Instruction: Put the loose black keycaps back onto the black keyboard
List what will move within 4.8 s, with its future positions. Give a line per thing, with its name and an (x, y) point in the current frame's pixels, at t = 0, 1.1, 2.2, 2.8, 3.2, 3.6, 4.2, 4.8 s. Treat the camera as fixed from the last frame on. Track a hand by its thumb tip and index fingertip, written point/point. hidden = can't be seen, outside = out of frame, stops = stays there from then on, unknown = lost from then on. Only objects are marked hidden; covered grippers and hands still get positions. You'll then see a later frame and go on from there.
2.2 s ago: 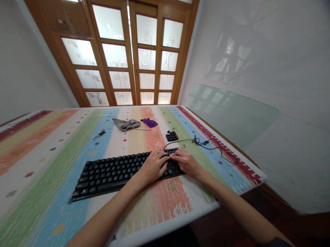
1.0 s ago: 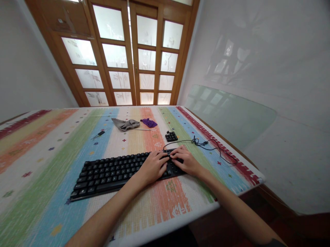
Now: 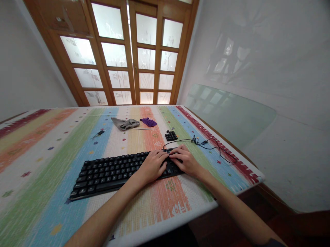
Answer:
black keycap: (168, 131) (168, 131) (168, 131) (167, 127) (165, 124) (168, 139) (175, 151) (174, 152)
right hand: (172, 158)/(169, 161) (172, 159)/(171, 162) (168, 133)/(167, 133) (168, 131)/(166, 131) (165, 127)/(163, 125) (170, 138)/(166, 140) (176, 152)/(172, 154) (177, 156)/(171, 154)

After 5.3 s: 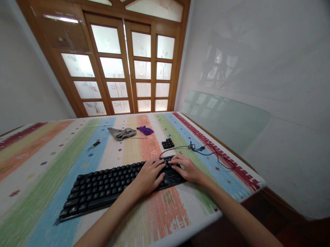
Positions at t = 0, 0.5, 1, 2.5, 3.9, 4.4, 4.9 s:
left hand: (163, 174)/(167, 166) (163, 174)/(167, 166) (163, 174)/(167, 164) (163, 174)/(166, 165) (166, 175)/(172, 168) (170, 177)/(172, 167) (170, 177)/(172, 167)
right hand: (172, 166)/(167, 165) (172, 168)/(170, 168) (174, 168)/(168, 159) (172, 168)/(170, 168) (172, 168)/(172, 170) (170, 141)/(168, 142) (167, 139)/(166, 139)

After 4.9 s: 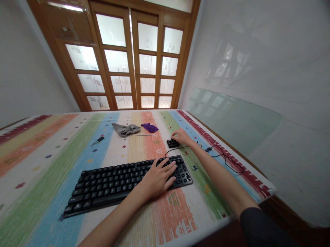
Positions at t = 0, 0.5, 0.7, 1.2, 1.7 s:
black keycap: hidden (171, 137) (171, 136) (173, 145) (178, 163)
right hand: (172, 137)/(171, 138) (171, 138)/(170, 139) (170, 138)/(169, 137) (173, 146)/(172, 146) (179, 163)/(178, 164)

